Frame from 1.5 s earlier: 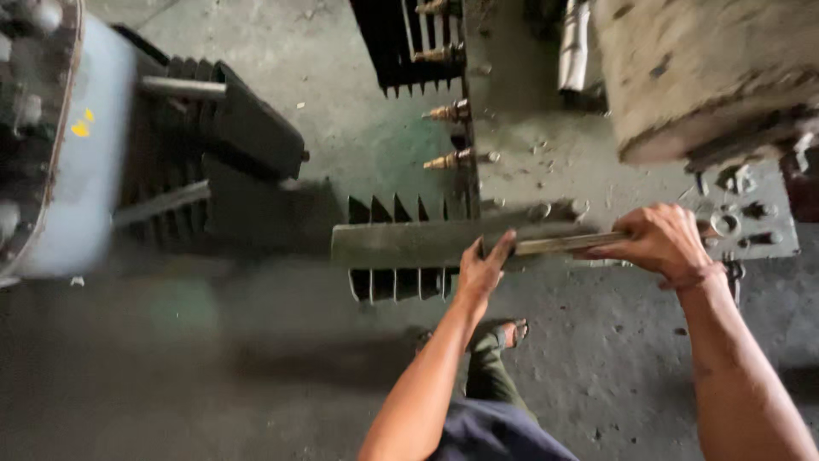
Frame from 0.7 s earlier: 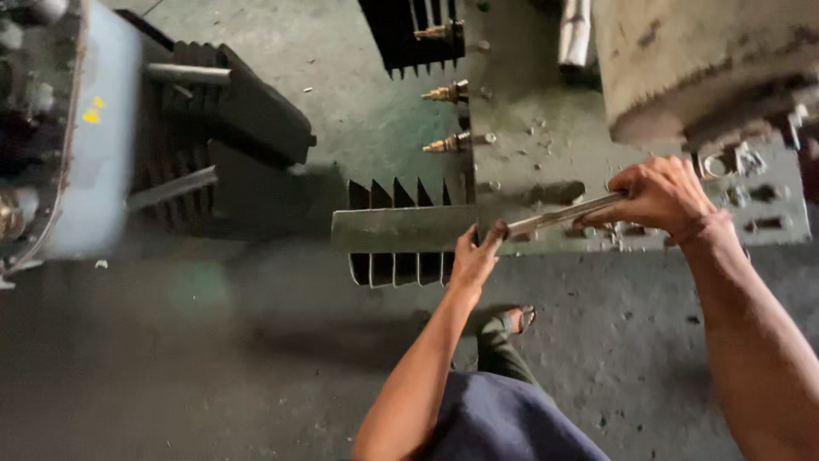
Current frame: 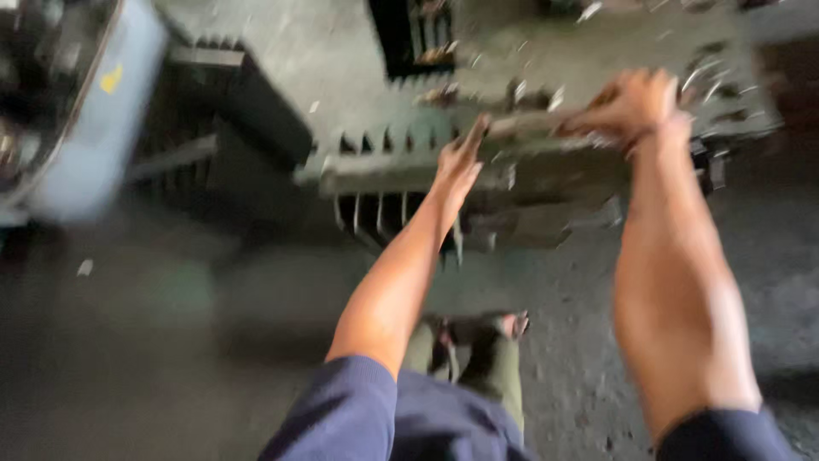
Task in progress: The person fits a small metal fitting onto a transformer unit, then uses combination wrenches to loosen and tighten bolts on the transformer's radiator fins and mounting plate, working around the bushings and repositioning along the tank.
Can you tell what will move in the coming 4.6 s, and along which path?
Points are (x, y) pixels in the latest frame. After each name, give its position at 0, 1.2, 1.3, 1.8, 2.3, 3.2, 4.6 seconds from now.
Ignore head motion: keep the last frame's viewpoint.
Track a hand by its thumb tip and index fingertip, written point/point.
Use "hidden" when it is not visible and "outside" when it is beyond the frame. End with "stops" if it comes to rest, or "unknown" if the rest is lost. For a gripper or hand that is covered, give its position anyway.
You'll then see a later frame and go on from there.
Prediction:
long ring wrench: (582, 118) (600, 120) (611, 137) (600, 196) (638, 163) (603, 175) (554, 131)
open-end wrench: hidden (553, 216) (554, 233) (530, 246) (542, 228) (538, 235) (525, 253)
left hand: (490, 105)/(484, 130) (512, 189)/(517, 187) (516, 195)/(525, 194) (510, 208)/(508, 201) (507, 192)/(512, 192) (499, 156)/(504, 190) (487, 161)/(485, 192)
right hand: (551, 143)/(594, 120) (582, 139)/(621, 127) (590, 149)/(637, 148) (607, 194)/(615, 215) (621, 168)/(640, 184) (576, 164)/(599, 169) (543, 133)/(576, 130)

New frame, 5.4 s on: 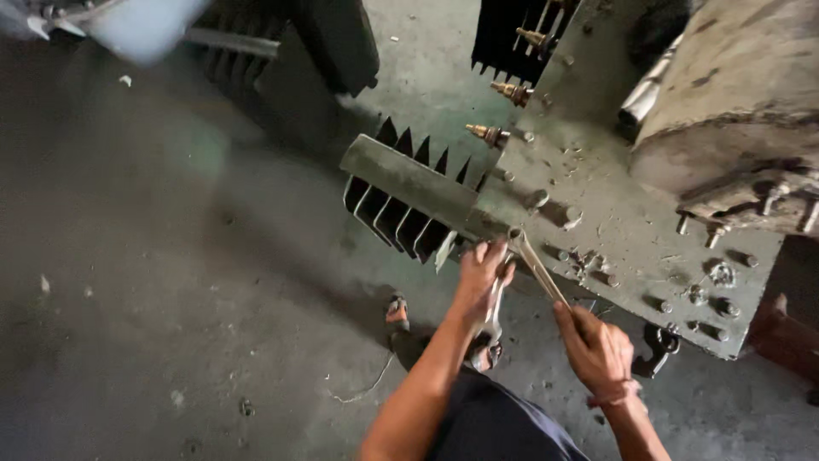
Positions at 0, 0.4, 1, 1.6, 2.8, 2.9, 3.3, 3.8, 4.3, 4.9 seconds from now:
long ring wrench: (563, 307) (540, 335) (527, 343) (464, 312) (497, 335) (500, 339) (523, 352) (495, 334) (468, 316) (450, 333)
open-end wrench: (495, 305) (521, 342) (551, 341) (573, 374) (587, 304) (582, 322) (603, 348) (579, 313) (577, 306) (588, 336)
left hand: (502, 243)/(501, 256) (499, 287)/(508, 289) (515, 268)/(505, 259) (504, 256)/(515, 254) (510, 347)/(524, 359) (513, 351)/(526, 364) (539, 360)/(545, 356) (569, 285)/(563, 274) (512, 277)/(522, 279) (502, 291)/(516, 303)
right hand: (563, 317)/(565, 326) (532, 342)/(547, 328) (544, 367)/(548, 360) (589, 382)/(586, 395) (586, 320)/(602, 350) (580, 341)/(603, 368) (617, 408)/(637, 401) (593, 351)/(596, 361) (583, 323)/(604, 348) (601, 331)/(600, 369)

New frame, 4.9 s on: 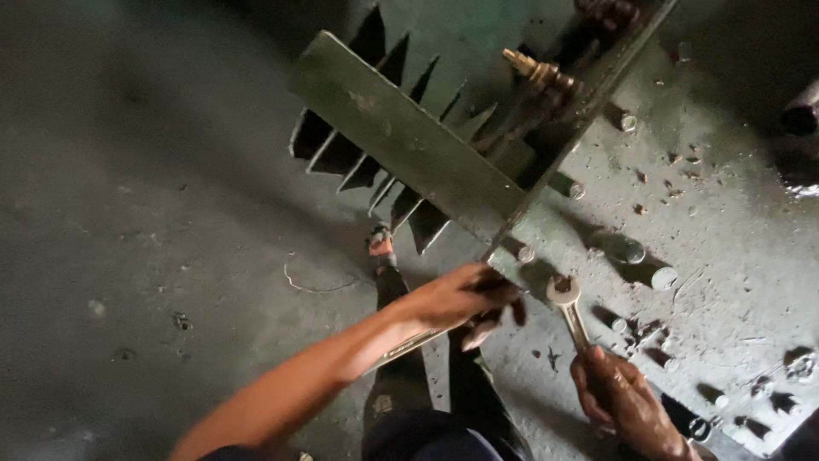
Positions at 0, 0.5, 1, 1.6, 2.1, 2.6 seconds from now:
long ring wrench: (426, 337) (453, 390) (570, 367) (552, 351) (446, 320) (460, 367)
open-end wrench: (584, 348) (616, 427) (624, 386) (595, 319) (590, 326) (592, 349)
left hand: (501, 296)/(513, 309) (458, 420)/(452, 432) (590, 390)/(577, 349) (552, 272)/(556, 261) (521, 268)/(530, 280) (525, 312)/(535, 315)
right hand: (602, 350)/(588, 388) (616, 412)/(606, 439) (622, 403)/(612, 411) (605, 345)/(608, 362) (595, 351)/(605, 374) (600, 348)/(596, 391)

